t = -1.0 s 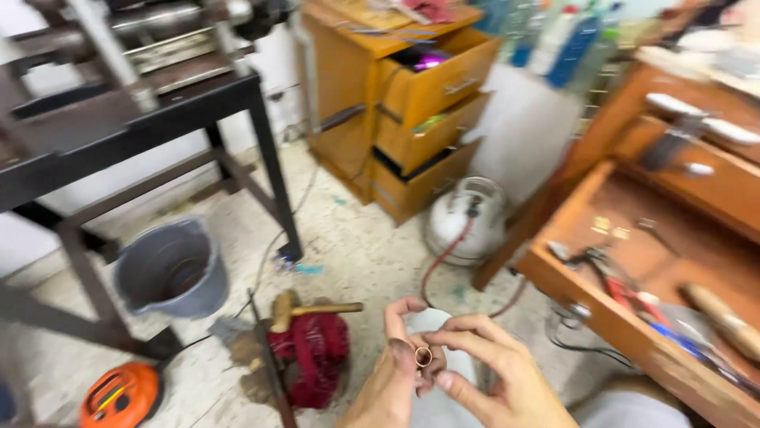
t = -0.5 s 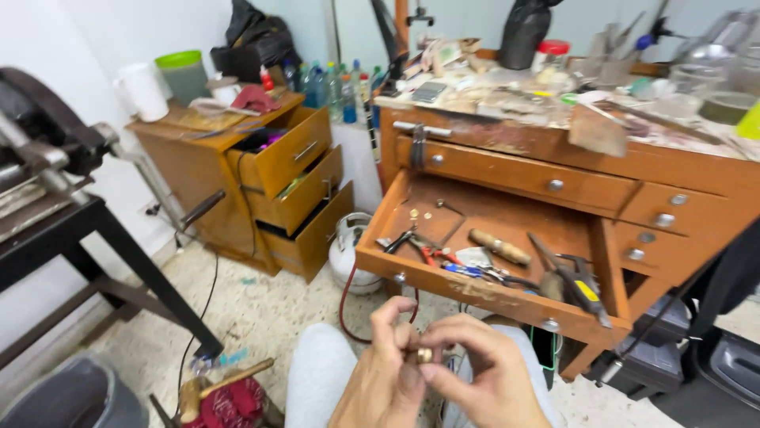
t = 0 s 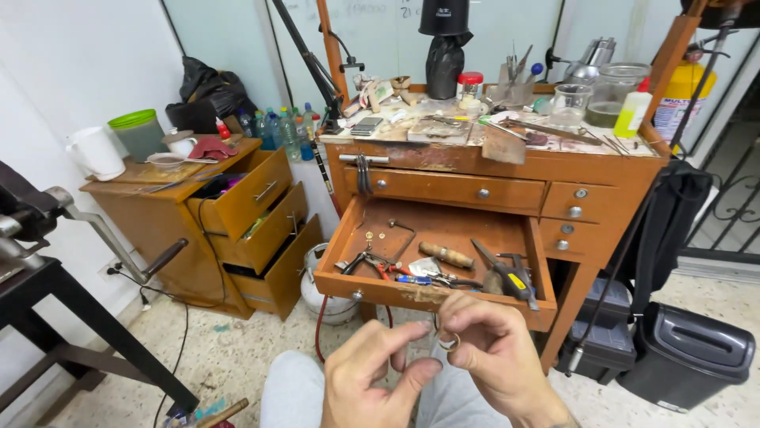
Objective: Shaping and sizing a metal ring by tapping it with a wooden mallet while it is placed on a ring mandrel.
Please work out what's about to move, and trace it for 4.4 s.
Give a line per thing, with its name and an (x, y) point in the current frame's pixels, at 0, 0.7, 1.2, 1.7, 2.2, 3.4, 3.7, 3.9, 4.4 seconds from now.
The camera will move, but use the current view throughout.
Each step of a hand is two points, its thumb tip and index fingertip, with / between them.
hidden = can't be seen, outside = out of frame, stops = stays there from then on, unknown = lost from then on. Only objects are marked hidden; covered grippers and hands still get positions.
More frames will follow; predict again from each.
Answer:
small gold ring: (448, 341) (442, 326) (431, 269) (437, 218) (438, 219) (443, 223) (450, 231) (452, 231) (443, 234)
left hand: (440, 359)/(426, 327) (446, 332)/(437, 306) (436, 274)/(428, 253) (434, 217)/(428, 197) (438, 221)/(425, 203) (453, 228)/(434, 208) (460, 236)/(446, 214) (464, 239)/(449, 211) (457, 244)/(437, 214)
right hand: (454, 356)/(449, 330) (452, 341)/(449, 314) (426, 279)/(431, 255) (440, 221)/(440, 206) (440, 227)/(444, 208) (452, 222)/(443, 211) (465, 222)/(442, 218) (464, 229)/(443, 225) (454, 235)/(438, 228)

